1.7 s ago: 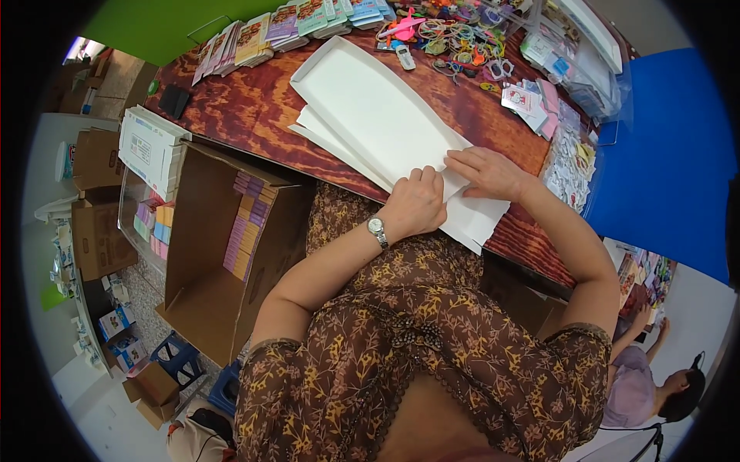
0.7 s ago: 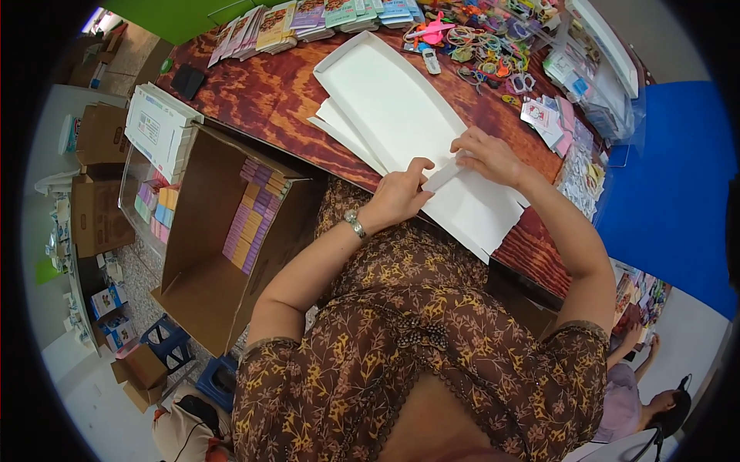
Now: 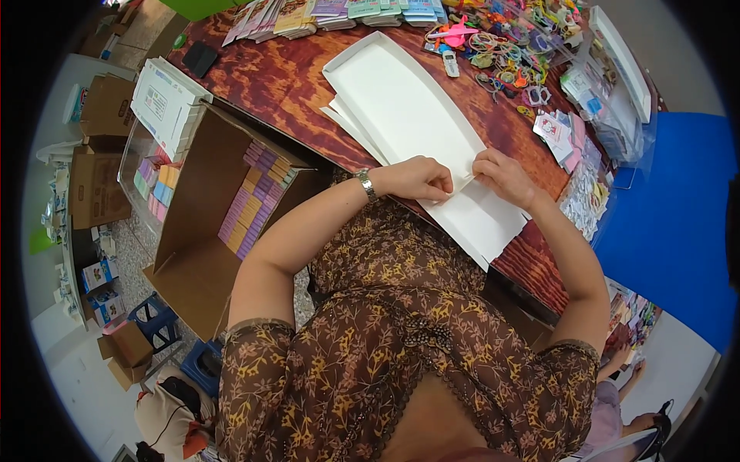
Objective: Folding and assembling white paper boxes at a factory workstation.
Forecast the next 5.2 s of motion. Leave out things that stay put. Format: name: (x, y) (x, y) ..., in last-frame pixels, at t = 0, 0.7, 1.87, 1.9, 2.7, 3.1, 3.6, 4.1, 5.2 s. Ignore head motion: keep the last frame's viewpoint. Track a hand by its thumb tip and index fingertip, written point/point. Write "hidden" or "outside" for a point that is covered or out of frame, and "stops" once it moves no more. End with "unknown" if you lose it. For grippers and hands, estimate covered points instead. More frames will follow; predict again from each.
white paper box tray: (405, 110) (395, 105) (396, 112) (397, 112) (410, 104) (414, 101) (412, 99) (418, 93) (430, 106)
left hand: (447, 198)/(445, 194) (450, 191)/(449, 194) (452, 209)/(450, 185) (453, 212)/(452, 187) (445, 204)/(448, 196) (449, 203)/(443, 194) (444, 202)/(443, 195) (455, 196)/(454, 187) (442, 179)/(443, 158)
right hand: (478, 180)/(476, 173) (473, 174)/(471, 169) (474, 186)/(460, 172) (474, 187)/(460, 173) (477, 193)/(473, 183) (475, 193)/(473, 185) (474, 195)/(474, 186) (472, 175)/(485, 162) (474, 150)/(492, 123)

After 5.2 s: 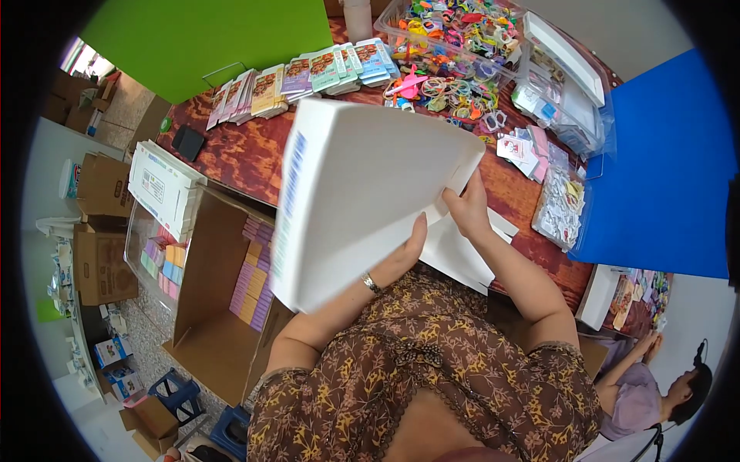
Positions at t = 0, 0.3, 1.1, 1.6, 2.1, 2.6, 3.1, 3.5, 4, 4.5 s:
white paper box tray: (370, 191) (375, 186) (435, 175) (494, 52) (586, 33) (554, 4) stops
white paper box tray: (451, 243) (451, 243) (451, 243) (451, 243) (451, 243) (403, 197) (410, 197) (373, 177) (356, 183) (357, 186)
left hand: (423, 222)/(420, 204) (418, 220)/(414, 207) (420, 212)/(417, 203) (472, 157)/(467, 136) (393, 215)/(392, 201) (399, 248)/(393, 230) (349, 212)/(320, 189) (337, 180)/(323, 166) (333, 187)/(321, 183) (339, 176)/(325, 170)
right hand: (447, 189)/(458, 160) (441, 188)/(447, 165) (463, 158)/(463, 149) (545, 119)/(550, 107) (581, 71)/(587, 75) (425, 181)/(430, 165) (431, 169)/(432, 164) (435, 154)/(432, 139) (375, 135)/(364, 126) (363, 135)/(359, 124)

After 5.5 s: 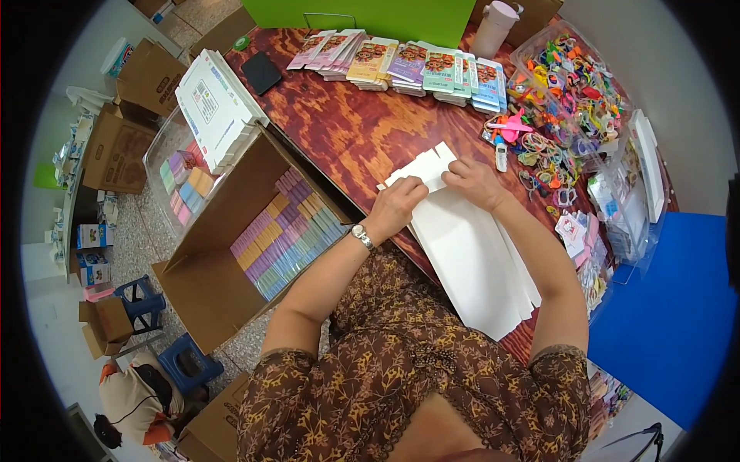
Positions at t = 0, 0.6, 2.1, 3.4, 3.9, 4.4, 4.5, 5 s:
white paper box tray: (466, 249) (470, 252) (465, 241) (469, 233) (474, 233) (469, 221) (466, 221) (465, 212)
left hand: (414, 197)/(421, 192) (413, 187)/(413, 182) (384, 159)/(390, 165) (459, 314)/(460, 308) (467, 317)/(467, 311) (474, 296)/(474, 295) (474, 296)/(475, 294) (471, 279)/(465, 277)
right hand: (455, 184)/(448, 178) (446, 179)/(442, 173) (555, 241)/(554, 218) (519, 272)/(521, 261) (526, 269)/(528, 262) (514, 277)/(516, 262) (514, 277)/(513, 263) (508, 270)/(503, 266)

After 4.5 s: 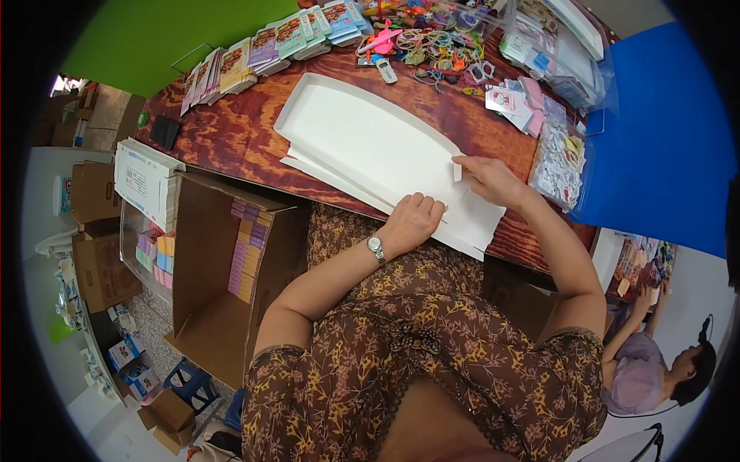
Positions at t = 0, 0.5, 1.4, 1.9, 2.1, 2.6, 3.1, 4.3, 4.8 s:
white paper box tray: (372, 146) (365, 137) (361, 134) (363, 134) (358, 134) stops
left hand: (434, 215)/(433, 212) (421, 200)/(412, 201) (422, 188)/(431, 174) (425, 189)/(431, 174) (428, 187)/(432, 174) (427, 185)/(420, 166) (416, 200)/(415, 197) (400, 210)/(414, 180) (407, 210)/(415, 197)
right hand: (468, 177)/(458, 163) (457, 172)/(449, 171) (450, 173)/(449, 160) (461, 179)/(462, 159) (463, 191)/(450, 163) (447, 177)/(441, 176) (444, 182)/(437, 179) (430, 182)/(432, 174) (433, 186)/(432, 180)

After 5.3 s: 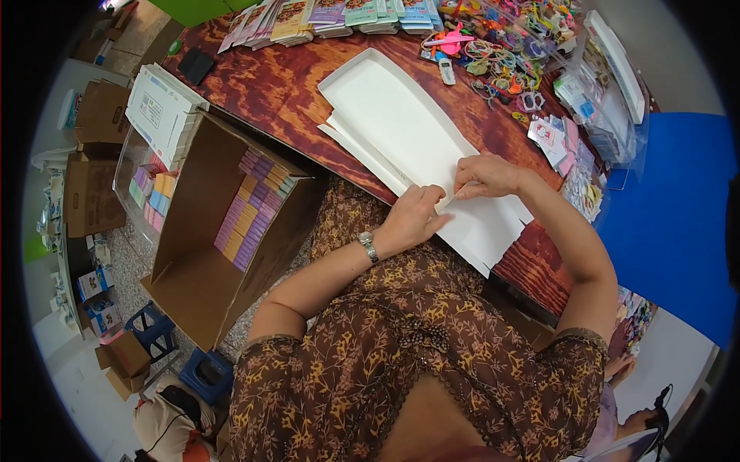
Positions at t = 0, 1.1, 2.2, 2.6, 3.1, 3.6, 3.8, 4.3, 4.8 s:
white paper box tray: (397, 124) (400, 125) (407, 124) (431, 115) (406, 99) (337, 54) (343, 66) (402, 107) (363, 64)
left hand: (446, 215)/(443, 195) (445, 218)/(441, 209) (443, 213)/(441, 206) (446, 208)/(431, 181) (435, 181)/(439, 167) (421, 157)/(414, 135) (419, 158)/(414, 139) (420, 157)/(420, 140) (425, 159)/(422, 137)
right hand: (459, 198)/(462, 193) (468, 202)/(462, 197) (470, 193)/(473, 187) (481, 187)/(481, 180) (472, 173)/(469, 165) (461, 136)/(473, 110) (452, 123)/(453, 110) (448, 121)/(452, 101) (420, 138)/(433, 111)

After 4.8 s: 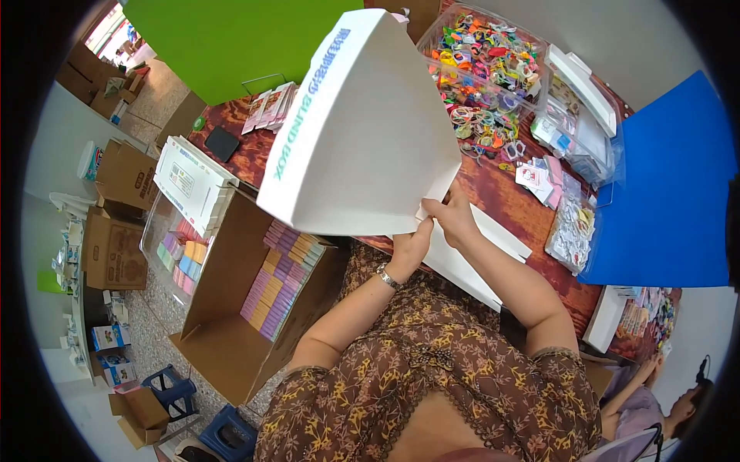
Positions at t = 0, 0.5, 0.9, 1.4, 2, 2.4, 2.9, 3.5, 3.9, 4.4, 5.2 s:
white paper box tray: (370, 144) (394, 180) (400, 182) (410, 115) (578, 78) stops
white paper box tray: (449, 256) (449, 256) (449, 256) (449, 256) (449, 256) (449, 256) (421, 224) (424, 229) (431, 230) (430, 227) (438, 233)
left hand: (430, 218)/(426, 200) (433, 224)/(428, 209) (443, 214)/(439, 203) (469, 183)/(466, 171) (415, 230)/(414, 216) (418, 273)/(422, 251) (390, 237)/(383, 219) (370, 226)/(360, 214) (375, 221)/(373, 216) (368, 209)/(367, 200) (377, 213)/(376, 206)
right hand: (424, 201)/(431, 177) (433, 208)/(442, 182) (443, 204)/(453, 175) (475, 179)/(482, 157) (613, 117)/(612, 122) (509, 161)/(507, 151) (404, 185)/(402, 160) (396, 172)/(392, 171) (401, 181)/(403, 181) (399, 172)/(393, 165) (412, 186)/(399, 181)

